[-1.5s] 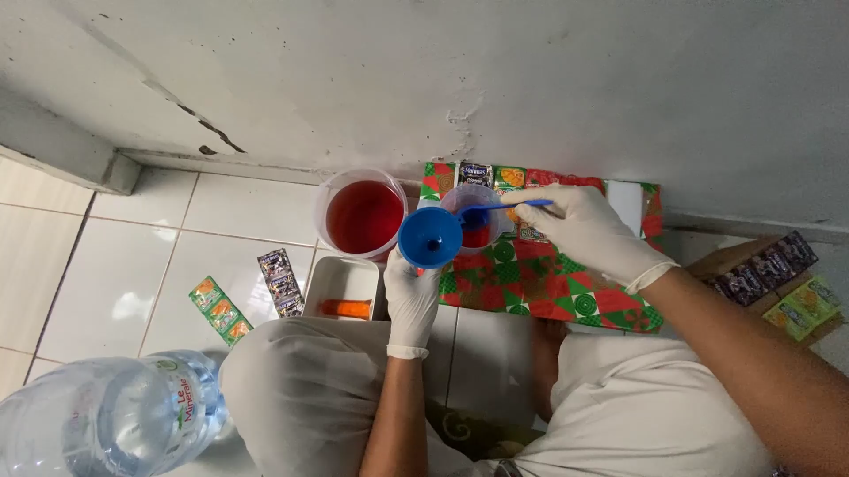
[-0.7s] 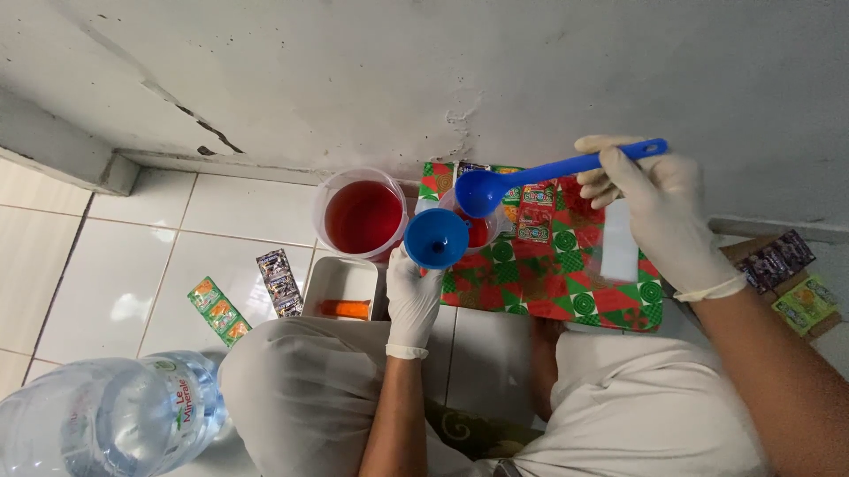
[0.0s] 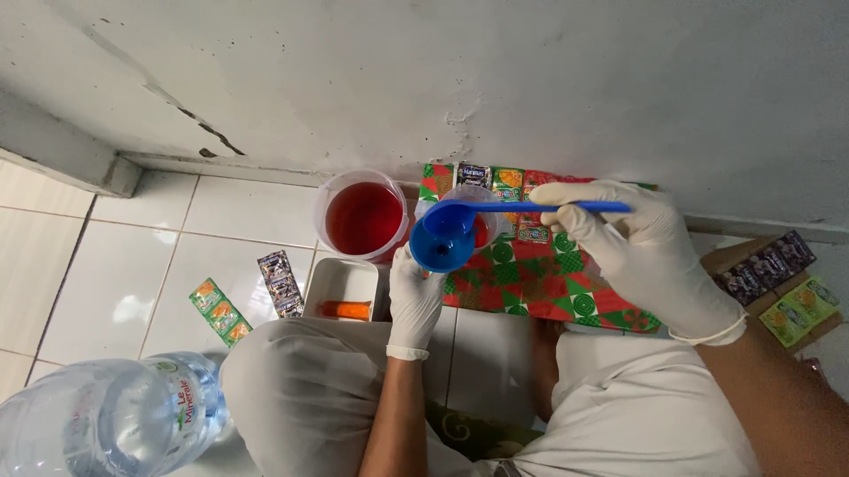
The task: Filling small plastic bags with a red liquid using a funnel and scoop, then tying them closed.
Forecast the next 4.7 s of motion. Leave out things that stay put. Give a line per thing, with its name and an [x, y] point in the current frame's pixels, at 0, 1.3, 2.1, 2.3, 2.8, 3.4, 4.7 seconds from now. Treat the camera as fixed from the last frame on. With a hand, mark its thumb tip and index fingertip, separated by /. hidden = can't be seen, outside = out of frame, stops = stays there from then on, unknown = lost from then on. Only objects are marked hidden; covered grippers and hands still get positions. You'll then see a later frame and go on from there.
blue plastic ladle: [515, 208] [537, 168] [498, 215] [503, 206] [528, 185] [559, 171] [528, 228]
right hand: [560, 219]/[540, 199] [594, 158]/[573, 151] [518, 218]/[501, 204] [528, 207]/[512, 194] [567, 161]/[552, 179] [633, 149]/[603, 141] [572, 262]/[566, 228]

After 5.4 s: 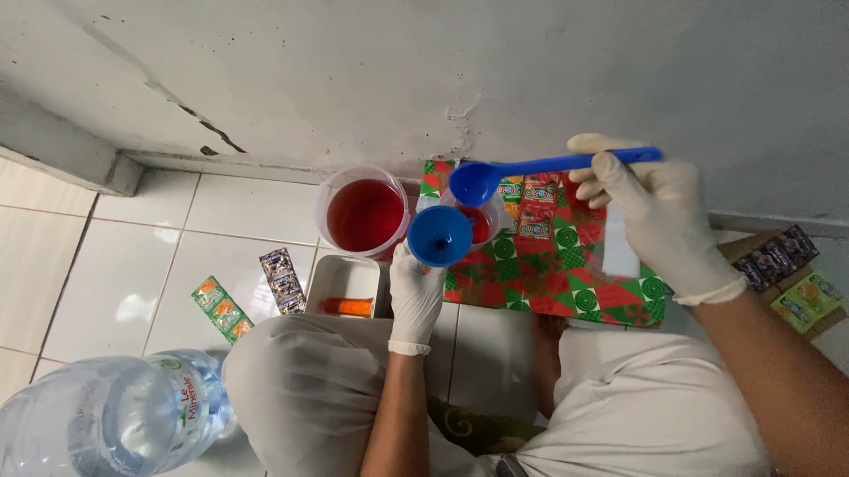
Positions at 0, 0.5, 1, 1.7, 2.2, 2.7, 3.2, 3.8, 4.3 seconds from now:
blue plastic ladle: [541, 166] [503, 207] [499, 213] stops
blue plastic funnel: [439, 237] [444, 241] [469, 252] [531, 265] [574, 261] [586, 254] [559, 282] stops
small plastic bag of red liquid: hidden hidden hidden hidden [517, 283] [530, 286] [530, 283] [535, 283] [542, 276]
left hand: [454, 257]/[442, 239] [459, 251]/[452, 257] [475, 265]/[465, 274] [510, 280]/[503, 280] [526, 282]/[522, 276] [534, 284]/[535, 278] [532, 281]/[531, 274] [543, 284]/[541, 278] [542, 277]/[541, 270]
right hand: [595, 163]/[576, 150] [522, 206]/[504, 192] [537, 192]/[527, 153] [536, 255]/[562, 281] [568, 254]/[591, 286] [584, 258]/[577, 278] [566, 285]/[564, 294] [571, 260]/[586, 285] [549, 302]/[531, 254]

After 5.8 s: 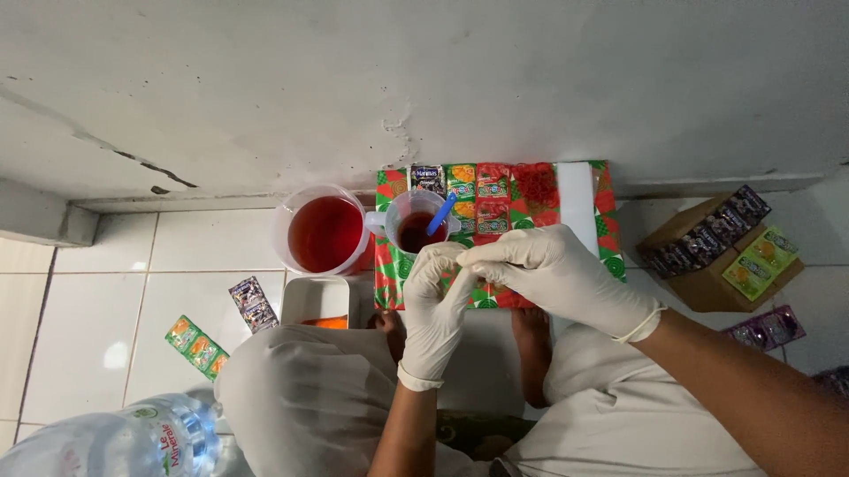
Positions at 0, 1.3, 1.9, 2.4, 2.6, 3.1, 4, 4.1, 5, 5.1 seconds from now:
small plastic bag of red liquid: [467, 265] [483, 286] stops
left hand: [481, 263]/[475, 277] [480, 293]/[503, 309] [485, 286]/[499, 312] [480, 289]/[502, 300] [474, 292]/[501, 298] [475, 289]/[500, 300] [488, 289]/[492, 311] [485, 288]/[490, 312] [490, 286]/[486, 320] [493, 285]/[487, 319]
right hand: [478, 270]/[463, 261] [479, 282]/[476, 292] [484, 274]/[478, 292] [483, 272]/[480, 282] [480, 274]/[473, 284] [480, 299]/[468, 294] [486, 288]/[479, 288] [487, 289]/[480, 287] [497, 284]/[490, 284] [497, 279]/[493, 284]

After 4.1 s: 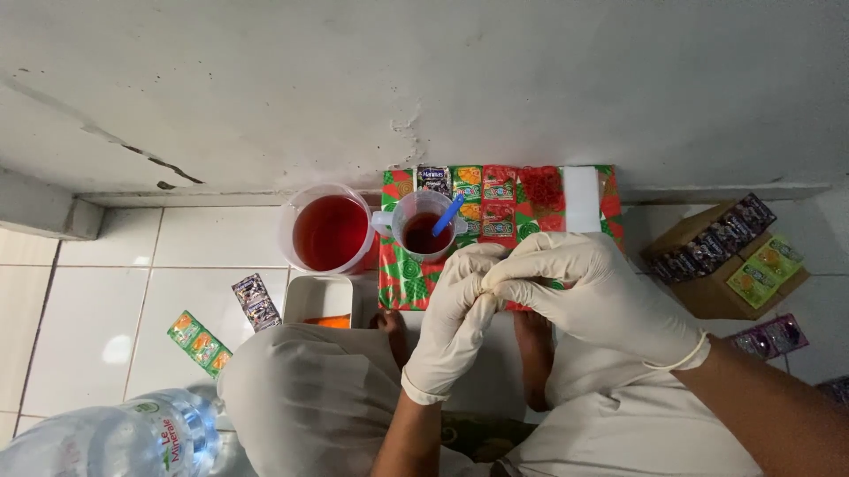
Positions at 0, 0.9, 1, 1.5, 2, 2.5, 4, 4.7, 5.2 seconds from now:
small plastic bag of red liquid: [494, 293] [498, 288] [498, 288] [507, 281] [505, 274] [456, 269] [504, 267] [515, 285] [522, 268]
left hand: [497, 288]/[500, 312] [503, 286]/[497, 321] [505, 285]/[498, 319] [508, 291]/[504, 322] [483, 282]/[489, 317] [432, 238]/[423, 254] [476, 227]/[481, 235] [498, 245]/[468, 210] [498, 242]/[498, 234]
right hand: [498, 290]/[491, 287] [508, 284]/[501, 284] [508, 280]/[504, 284] [512, 268]/[509, 281] [510, 258]/[484, 231] [479, 281]/[464, 272] [506, 306]/[508, 280] [507, 306]/[517, 308] [521, 299]/[530, 271]

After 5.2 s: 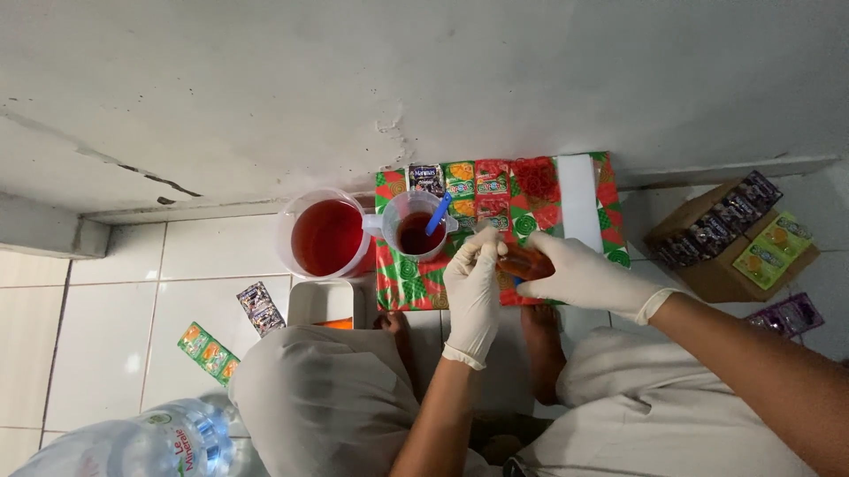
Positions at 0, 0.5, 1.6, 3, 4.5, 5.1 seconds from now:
small plastic bag of red liquid: [520, 262] [516, 254] [524, 272] [565, 264] [543, 272] [536, 289]
red rubber band: hidden hidden hidden [565, 200] [532, 212] [532, 227]
left hand: [494, 238]/[494, 230] [485, 220]/[490, 236] [481, 240]/[483, 237] [520, 242]/[529, 244] [487, 237]/[499, 240] [489, 249]/[501, 241]
right hand: [520, 294]/[530, 266] [507, 286]/[525, 262] [556, 249]/[545, 248] [568, 207]/[567, 201] [537, 212]/[551, 210] [547, 225]/[557, 223]

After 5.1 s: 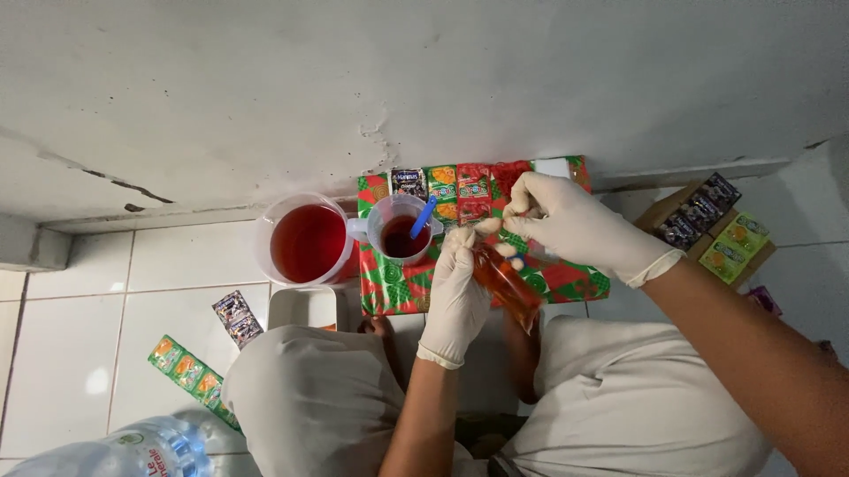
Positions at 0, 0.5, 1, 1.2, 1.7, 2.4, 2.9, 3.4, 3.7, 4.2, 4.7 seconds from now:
small plastic bag of red liquid: [504, 282] [503, 290] [497, 281] [453, 244] [465, 247] [505, 200] [490, 262] [493, 251] [478, 208] [494, 212] [482, 208]
red rubber band: [499, 223] [489, 230] [475, 237] hidden hidden hidden hidden hidden hidden hidden hidden
left hand: [458, 245]/[470, 238] [465, 244]/[481, 239] [456, 237]/[461, 243] [430, 230]/[443, 236] [420, 242]/[432, 241] [457, 244]/[478, 253] [431, 246]/[444, 260] [486, 248]/[495, 263] [465, 240]/[471, 266] [467, 248]/[474, 270] [457, 247]/[452, 277]
right hand: [513, 220]/[522, 218] [505, 217]/[524, 211] [490, 229]/[512, 234] [468, 245]/[474, 259] [460, 281]/[489, 282] [495, 231]/[505, 251] [506, 246]/[468, 228] [507, 218]/[503, 227] [485, 253]/[506, 262] [482, 256]/[484, 271] [485, 236]/[500, 256]

